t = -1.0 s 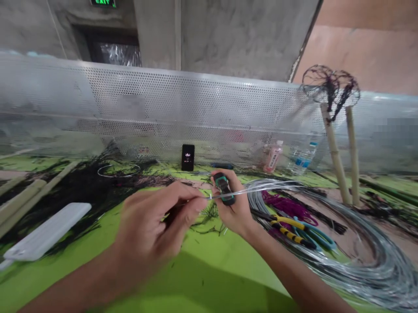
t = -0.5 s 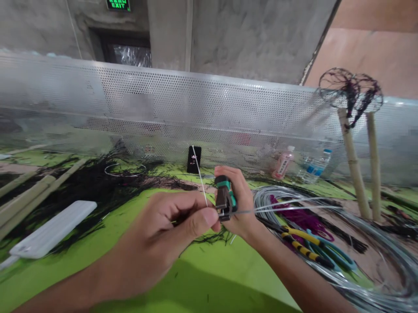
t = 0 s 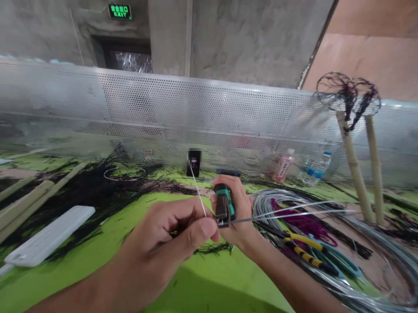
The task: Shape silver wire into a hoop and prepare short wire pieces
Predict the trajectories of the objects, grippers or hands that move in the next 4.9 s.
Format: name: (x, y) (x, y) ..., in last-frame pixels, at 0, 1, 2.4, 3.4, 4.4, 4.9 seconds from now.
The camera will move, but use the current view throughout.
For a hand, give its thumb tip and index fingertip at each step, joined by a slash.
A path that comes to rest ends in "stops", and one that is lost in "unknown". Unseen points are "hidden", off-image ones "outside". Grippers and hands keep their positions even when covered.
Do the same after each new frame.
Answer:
green-and-black pliers: (223, 205) (225, 208) (229, 212) (230, 212) (236, 238) (241, 243)
silver wire strands twisted together: (225, 223) (225, 232) (227, 225) (227, 229) (225, 212) (237, 225)
left hand: (213, 218)/(207, 249) (220, 225)/(212, 264) (223, 227)/(210, 271) (227, 232)/(214, 272) (219, 215)/(207, 247) (215, 235)/(234, 234)
right hand: (215, 203)/(214, 186) (218, 202)/(215, 187) (223, 208)/(218, 189) (219, 207)/(218, 190) (236, 238)/(231, 233) (226, 243)/(225, 241)

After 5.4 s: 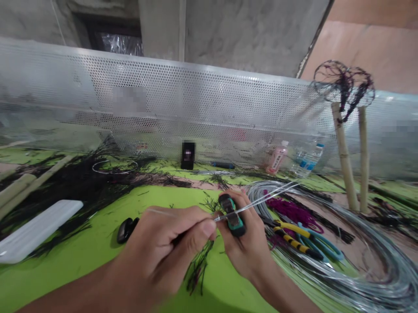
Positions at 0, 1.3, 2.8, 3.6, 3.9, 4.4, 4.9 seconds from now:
green-and-black pliers: (232, 216) (227, 218) (232, 228) (229, 232) (227, 231) (234, 246) (237, 241)
silver wire strands twisted together: hidden (224, 223) (228, 230) (230, 232) (226, 218) stops
right hand: (219, 218)/(220, 199) (220, 218)/(217, 199) (223, 229)/(221, 208) (220, 234)/(218, 213) (219, 232)/(218, 221) (219, 255)/(226, 273) (223, 243)/(228, 255)

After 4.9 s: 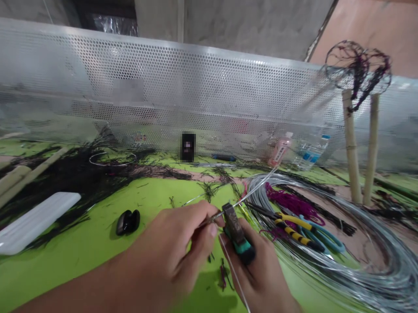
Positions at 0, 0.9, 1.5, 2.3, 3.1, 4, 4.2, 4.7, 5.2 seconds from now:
green-and-black pliers: (238, 234) (241, 241) (245, 245) (240, 235) (239, 240) (240, 241) (237, 234) (234, 231) (234, 232)
silver wire strands twisted together: (225, 211) (236, 223) (232, 223) (229, 220) (228, 218) (231, 222) (229, 212) stops
left hand: (214, 220)/(215, 230) (230, 229)/(214, 262) (220, 233)/(217, 246) (217, 233)/(216, 244) (210, 240)/(222, 238) (205, 245)/(223, 233) (208, 233)/(218, 222) (204, 226)/(217, 224) (206, 232)/(221, 224)
right hand: (222, 236)/(227, 248) (225, 241)/(227, 243) (224, 240)/(223, 239) (223, 236)/(222, 230) (220, 239)/(220, 241) (220, 239)/(221, 243) (219, 236)/(221, 240) (212, 232)/(212, 235) (214, 235)/(220, 244)

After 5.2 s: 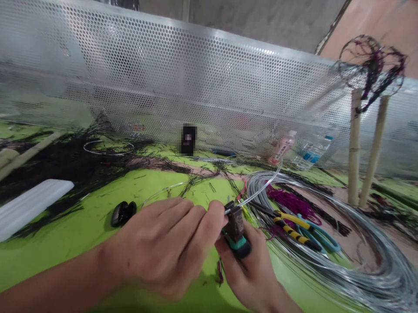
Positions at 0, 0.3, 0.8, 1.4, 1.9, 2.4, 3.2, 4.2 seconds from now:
green-and-black pliers: (236, 230) (234, 228) (234, 209) (238, 207) (230, 225) (233, 224) (234, 213) (219, 179)
silver wire strands twisted together: (235, 207) (232, 204) (219, 193) (214, 194) (222, 204) (219, 204) (214, 205) (206, 192)
left hand: (210, 231)/(226, 222) (205, 227)/(218, 218) (203, 197)/(209, 198) (199, 194)/(194, 215) (213, 209)/(206, 222) unknown
right hand: (215, 232)/(220, 241) (213, 229)/(217, 234) (214, 215)/(217, 219) (219, 212)/(228, 225) (212, 230)/(221, 243) (216, 234)/(223, 245) (220, 214)/(218, 206) (203, 174)/(205, 164)

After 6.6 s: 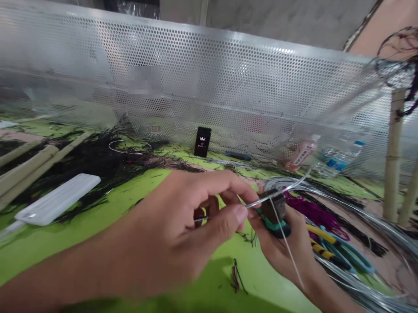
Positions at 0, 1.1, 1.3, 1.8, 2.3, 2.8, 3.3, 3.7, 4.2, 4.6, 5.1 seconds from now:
green-and-black pliers: (274, 215) (262, 242) (261, 232) (248, 235) (242, 235) (237, 237) (237, 233) (239, 233) (238, 233) (236, 232) (234, 226)
silver wire strands twisted together: (260, 202) (253, 212) (248, 204) (238, 209) (234, 210) (228, 210) (228, 206) (233, 205) (230, 204) (230, 202) (236, 197)
left hand: (243, 211)/(256, 214) (238, 214)/(238, 219) (234, 209)/(237, 211) (240, 221)/(231, 215) (235, 220)/(227, 216) (224, 213)/(224, 215) (220, 209)/(225, 203) (225, 208)/(223, 211) (216, 207)/(223, 204) (230, 205)/(225, 176) (221, 207)/(236, 212)
right hand: (246, 209)/(252, 213) (247, 252)/(244, 252) (246, 245)/(240, 235) (236, 244)/(228, 244) (227, 241)/(225, 252) (218, 244)/(217, 240) (217, 243)/(219, 243) (220, 243)/(223, 247) (218, 241)/(220, 244) (218, 242)/(221, 246) (217, 236)/(217, 237)

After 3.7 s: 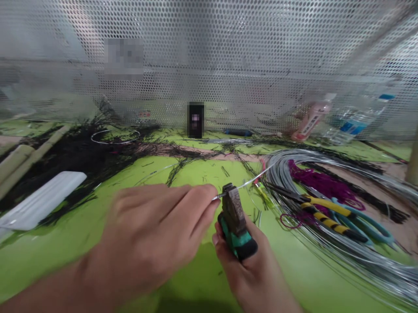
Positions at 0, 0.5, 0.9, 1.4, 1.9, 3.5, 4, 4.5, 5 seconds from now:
green-and-black pliers: (236, 222) (234, 222) (233, 220) (229, 214) (236, 227) (232, 224) (230, 228) (234, 227) (237, 226)
silver wire strands twisted together: (221, 196) (217, 194) (214, 194) (221, 186) (222, 202) (216, 202) (215, 207) (213, 205) (222, 203)
left hand: (210, 200)/(209, 204) (199, 200)/(208, 196) (216, 196)/(204, 159) (201, 202)/(222, 206) (218, 215)/(214, 222) (199, 206)/(225, 216) (212, 215)/(204, 216) (202, 208)/(210, 204) (209, 207)/(227, 202)
right hand: (214, 235)/(218, 239) (211, 233)/(214, 236) (212, 234)/(215, 237) (209, 228)/(211, 228) (209, 233)/(210, 233) (211, 233)/(212, 234) (209, 236)/(210, 239) unknown

